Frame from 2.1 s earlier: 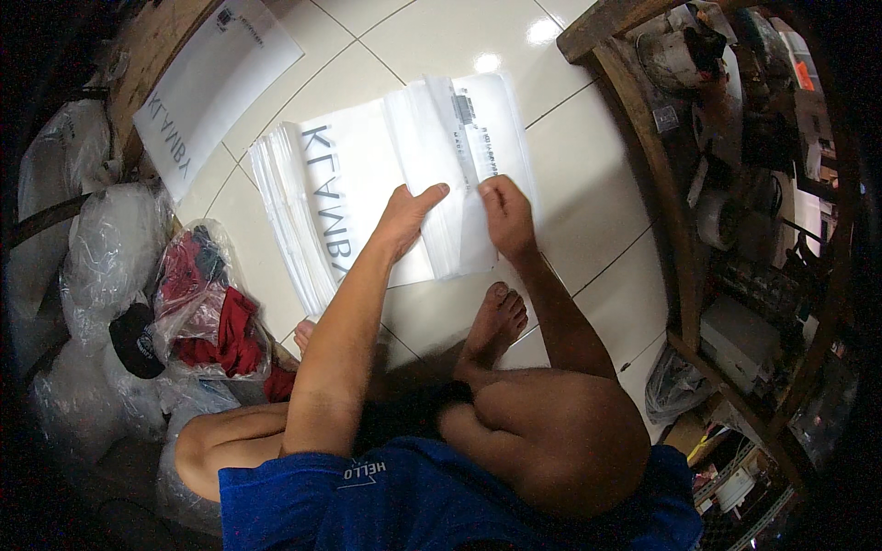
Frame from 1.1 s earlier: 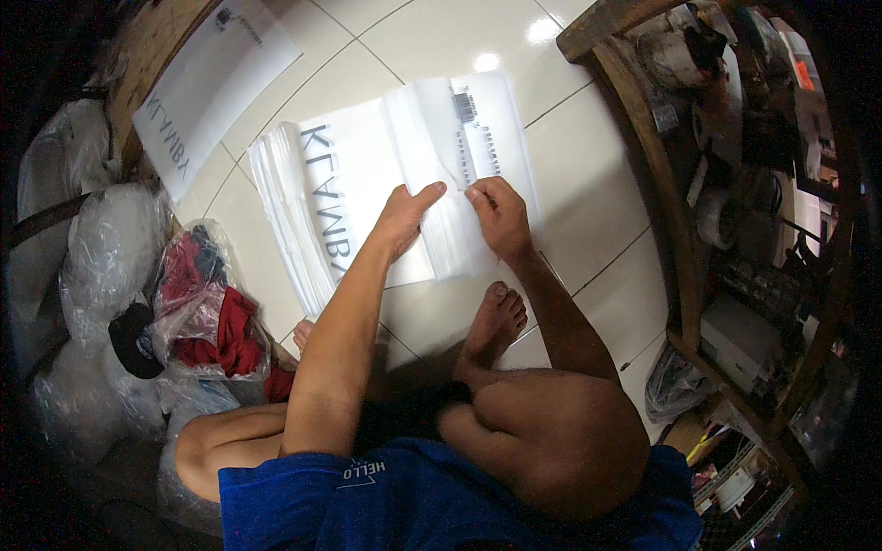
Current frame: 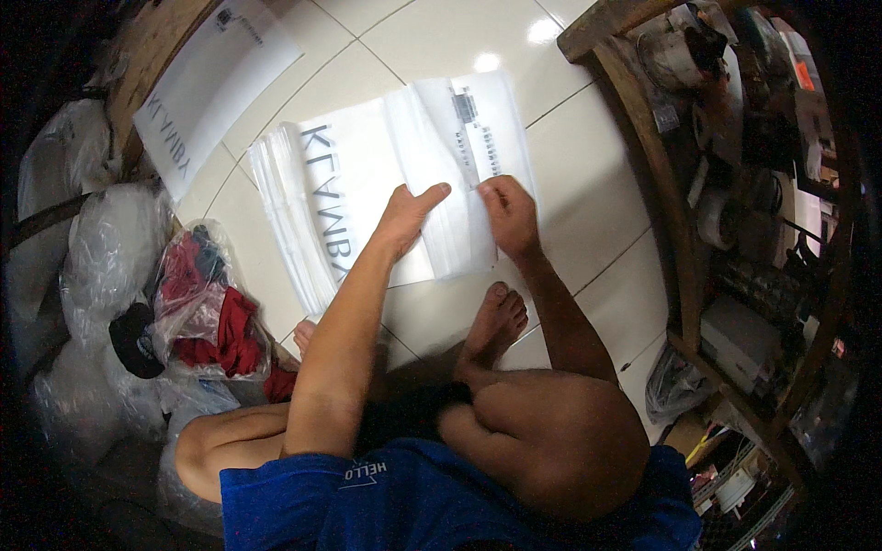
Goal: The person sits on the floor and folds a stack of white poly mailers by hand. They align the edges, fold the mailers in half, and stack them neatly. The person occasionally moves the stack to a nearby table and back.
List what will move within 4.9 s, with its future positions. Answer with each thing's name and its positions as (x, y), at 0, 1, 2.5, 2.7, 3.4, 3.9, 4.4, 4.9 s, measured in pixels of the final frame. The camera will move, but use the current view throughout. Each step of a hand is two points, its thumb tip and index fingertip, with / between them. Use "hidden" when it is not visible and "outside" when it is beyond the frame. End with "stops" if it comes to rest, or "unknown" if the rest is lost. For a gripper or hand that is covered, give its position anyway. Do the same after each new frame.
right hand: (492, 189)/(492, 188) (475, 191)/(473, 192) (502, 190)/(508, 184) (509, 187)/(516, 187) (463, 199)/(471, 193) (476, 195)/(474, 193) (501, 193)/(496, 179) (518, 184)/(525, 176)

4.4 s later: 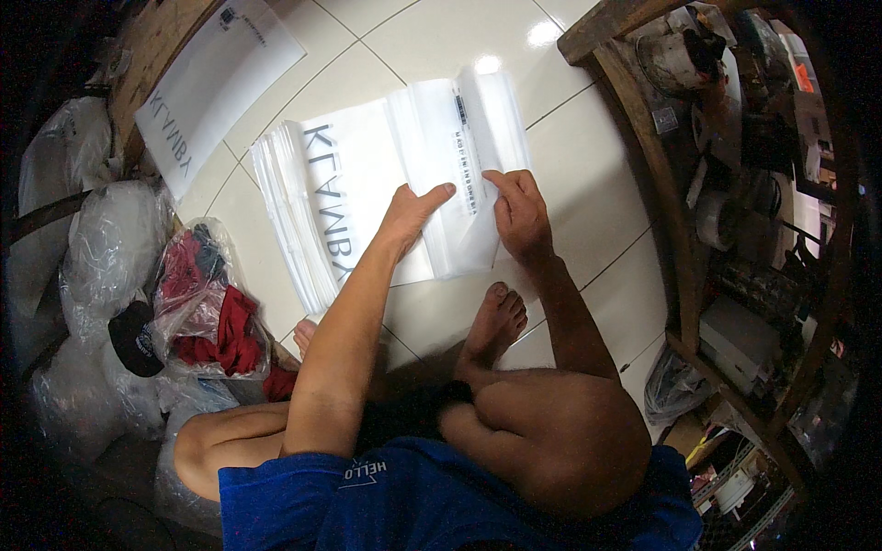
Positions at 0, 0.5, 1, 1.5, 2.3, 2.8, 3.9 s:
right hand: (500, 193)/(495, 179) (517, 184)/(525, 176) (469, 196)/(479, 180) (456, 205)/(474, 183) (452, 206)/(469, 187) (492, 193)/(509, 174) (457, 200)/(468, 188)

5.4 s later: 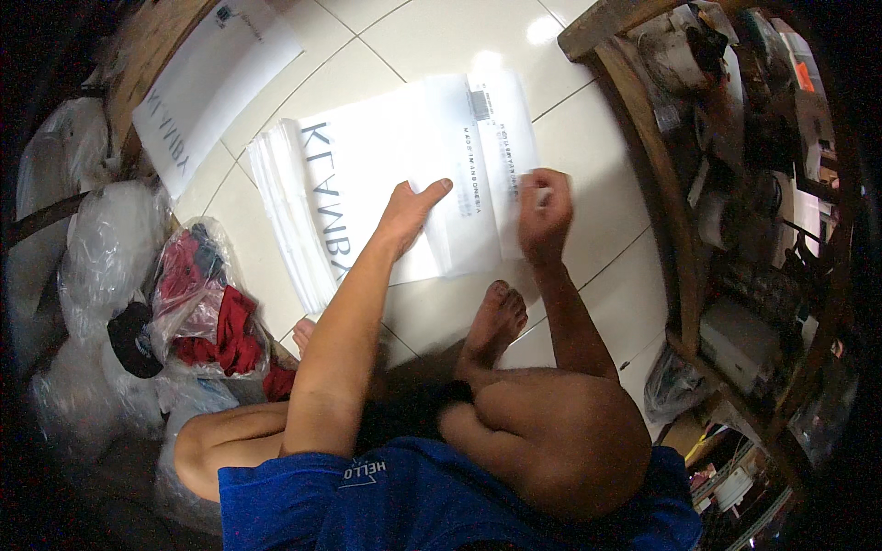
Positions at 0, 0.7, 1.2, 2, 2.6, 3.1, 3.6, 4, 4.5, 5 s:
right hand: (515, 183)/(528, 175) (525, 179)/(537, 174) (472, 196)/(478, 188) (467, 197)/(474, 193) (494, 192)/(491, 188) (464, 201)/(484, 180) (536, 182)/(549, 167) (460, 201)/(469, 190) (537, 181)/(536, 180) (463, 200)/(473, 192)

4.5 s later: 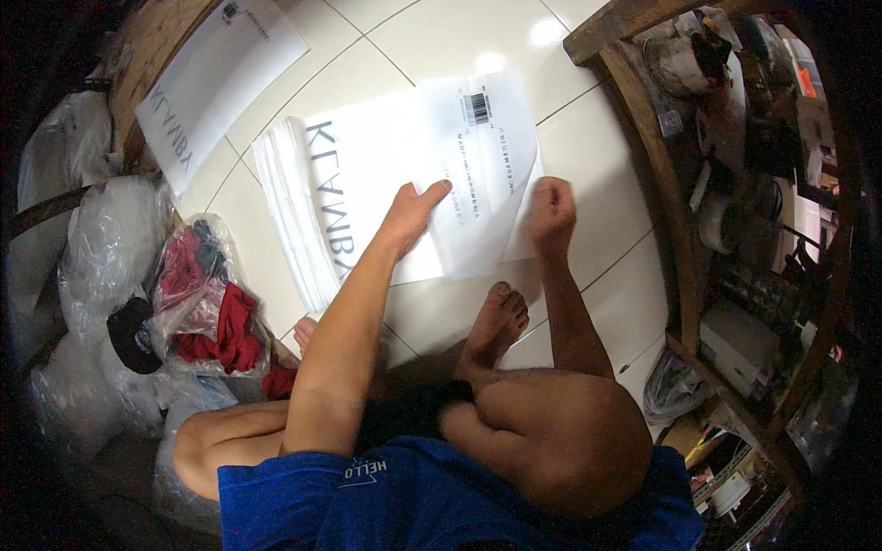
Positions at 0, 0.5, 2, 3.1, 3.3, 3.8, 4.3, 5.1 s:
left hand: (447, 182)/(449, 191) (441, 178)/(451, 188) (450, 176)/(456, 186) (423, 163)/(464, 183) (480, 166)/(493, 167) (325, 180)/(260, 162) (322, 191)/(257, 180) (321, 207)/(282, 191)
right hand: (539, 183)/(537, 182) (465, 201)/(475, 194) (479, 196)/(498, 180) (478, 200)/(501, 164) (540, 179)/(559, 165) (512, 169)/(538, 153) (513, 159)/(534, 141) (505, 163)/(507, 153)

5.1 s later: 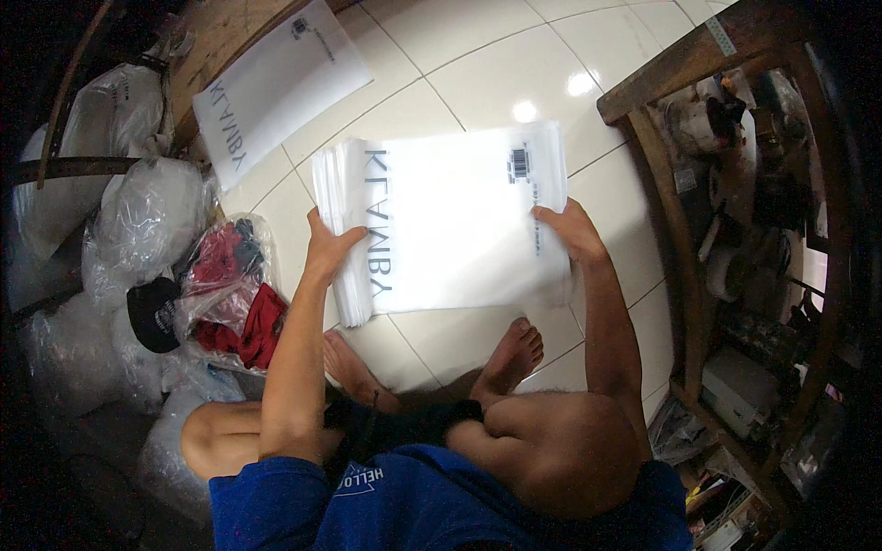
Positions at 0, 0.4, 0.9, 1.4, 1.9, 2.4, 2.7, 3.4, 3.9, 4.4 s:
stack of white KLAMBY poly mailers: (444, 220) (445, 192) (440, 153) (454, 153) (462, 204) (458, 203) stops
left hand: (365, 227)/(328, 206) (345, 220)/(300, 196) (353, 202)/(310, 189) (340, 198)/(301, 180) (376, 210)/(342, 191) (374, 207)/(315, 193) (403, 197)/(337, 169) (429, 210)/(390, 179) (428, 192)/(422, 180) (139, 59)/(153, 60)
right hand: (537, 209)/(539, 201) (554, 200)/(556, 190) (553, 211)/(563, 198) (580, 201)/(586, 192) (558, 189)/(559, 188) (547, 193)/(571, 162) (511, 230)/(525, 188) (503, 238)/(516, 192) (492, 177)/(508, 166) unknown

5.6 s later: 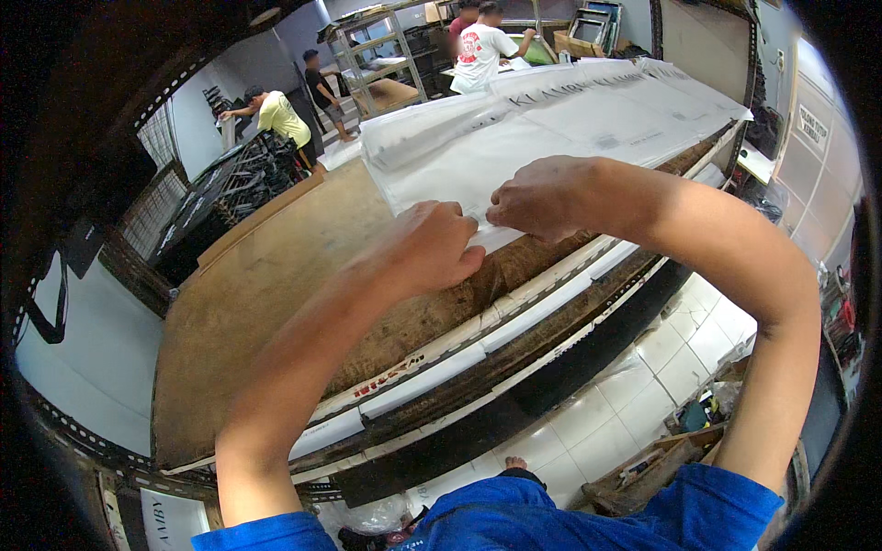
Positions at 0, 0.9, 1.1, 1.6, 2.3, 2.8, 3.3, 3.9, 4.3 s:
stack of white KLAMBY poly mailers: (444, 163) (473, 201) (490, 213) (518, 208) (517, 216) (563, 107) (607, 112) (599, 139) (602, 118)
left hand: (486, 256)/(464, 236) (517, 284)/(501, 275) (574, 287)/(533, 258) (430, 188)/(404, 135) (415, 193)/(396, 154) (454, 53)/(448, 29) (525, 51)/(527, 33) (555, 86)/(561, 54) (647, 182)/(622, 156)
right hand: (538, 223)/(525, 218) (602, 162)/(569, 174) (608, 221)/(605, 207) (609, 183)/(595, 145) (609, 172)/(589, 131) (677, 97)/(668, 84) (684, 110)/(687, 97) (655, 135)/(678, 124) (664, 133)/(696, 105)

